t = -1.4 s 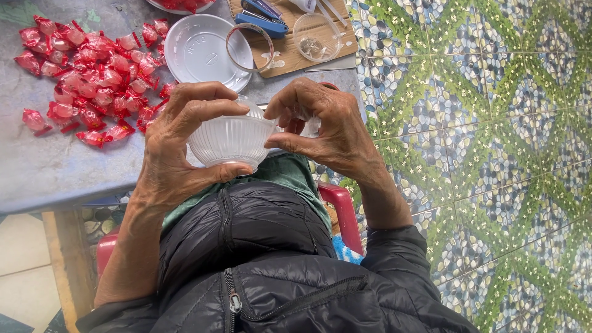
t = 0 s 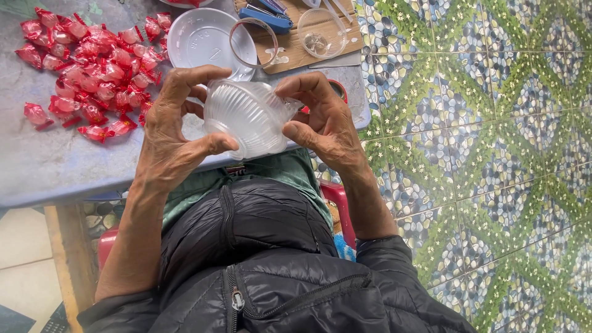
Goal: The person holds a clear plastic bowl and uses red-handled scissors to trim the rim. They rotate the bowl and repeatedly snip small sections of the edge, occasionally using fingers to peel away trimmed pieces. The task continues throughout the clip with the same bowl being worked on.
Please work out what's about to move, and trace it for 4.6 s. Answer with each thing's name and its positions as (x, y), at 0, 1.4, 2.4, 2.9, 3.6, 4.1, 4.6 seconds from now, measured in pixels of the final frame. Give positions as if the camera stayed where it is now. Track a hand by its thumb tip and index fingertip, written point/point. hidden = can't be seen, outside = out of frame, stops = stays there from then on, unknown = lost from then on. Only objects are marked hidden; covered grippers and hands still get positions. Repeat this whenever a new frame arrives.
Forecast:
clear ribbed plastic bowl: (246, 118) (238, 108) (232, 115) (235, 116) (236, 116) (236, 113) (233, 109)
left hand: (241, 143)/(222, 77) (267, 149)/(227, 64) (244, 166)/(221, 61) (245, 165)/(226, 62) (252, 161)/(230, 67) (260, 155)/(227, 67) (263, 155)/(230, 69)
right hand: (285, 126)/(282, 92) (270, 115)/(274, 89) (282, 119)/(275, 85) (271, 145)/(271, 85) (271, 144)/(271, 86) (288, 128)/(274, 93) (264, 121)/(274, 114)

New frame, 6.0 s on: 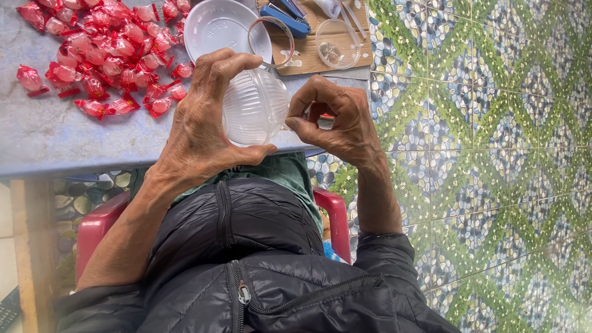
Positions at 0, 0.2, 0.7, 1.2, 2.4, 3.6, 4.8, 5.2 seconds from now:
clear ribbed plastic bowl: (252, 105) (248, 102) (250, 104) (238, 94) (243, 97) (240, 95) (251, 107) (250, 106)
left hand: (269, 151)/(256, 63) (265, 148)/(250, 59) (267, 152)/(256, 62) (263, 141)/(236, 50) (265, 135)/(250, 59) (261, 129)/(248, 57) (266, 152)/(261, 67) (261, 150)/(262, 66)
right hand: (286, 118)/(295, 117) (288, 118)/(295, 117) (279, 121)/(295, 113) (288, 115)/(305, 109) (259, 122)/(287, 114) (248, 115)/(283, 106) (277, 115)/(286, 104) (272, 117)/(287, 99)

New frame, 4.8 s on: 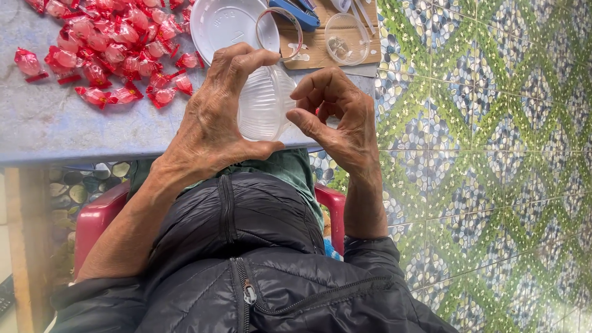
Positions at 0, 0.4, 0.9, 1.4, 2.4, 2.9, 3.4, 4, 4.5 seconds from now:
clear ribbed plastic bowl: (262, 101) (261, 100) (262, 104) (264, 102) (268, 98) (264, 93) (252, 92) (250, 93) (242, 84)
left hand: (274, 148)/(275, 60) (269, 146)/(276, 59) (270, 148)/(278, 63) (272, 145)/(278, 62) (292, 142)/(274, 53) (280, 126)/(268, 48) (267, 105)/(249, 45) (267, 110)/(250, 47) (256, 94)/(236, 37)
right hand: (288, 111)/(298, 99) (283, 112)/(300, 94) (280, 116)/(302, 89) (283, 115)/(303, 90) (280, 113)/(299, 76) (278, 108)/(293, 74) (313, 77)/(306, 62) (297, 79)/(298, 60) (340, 114)/(335, 96)

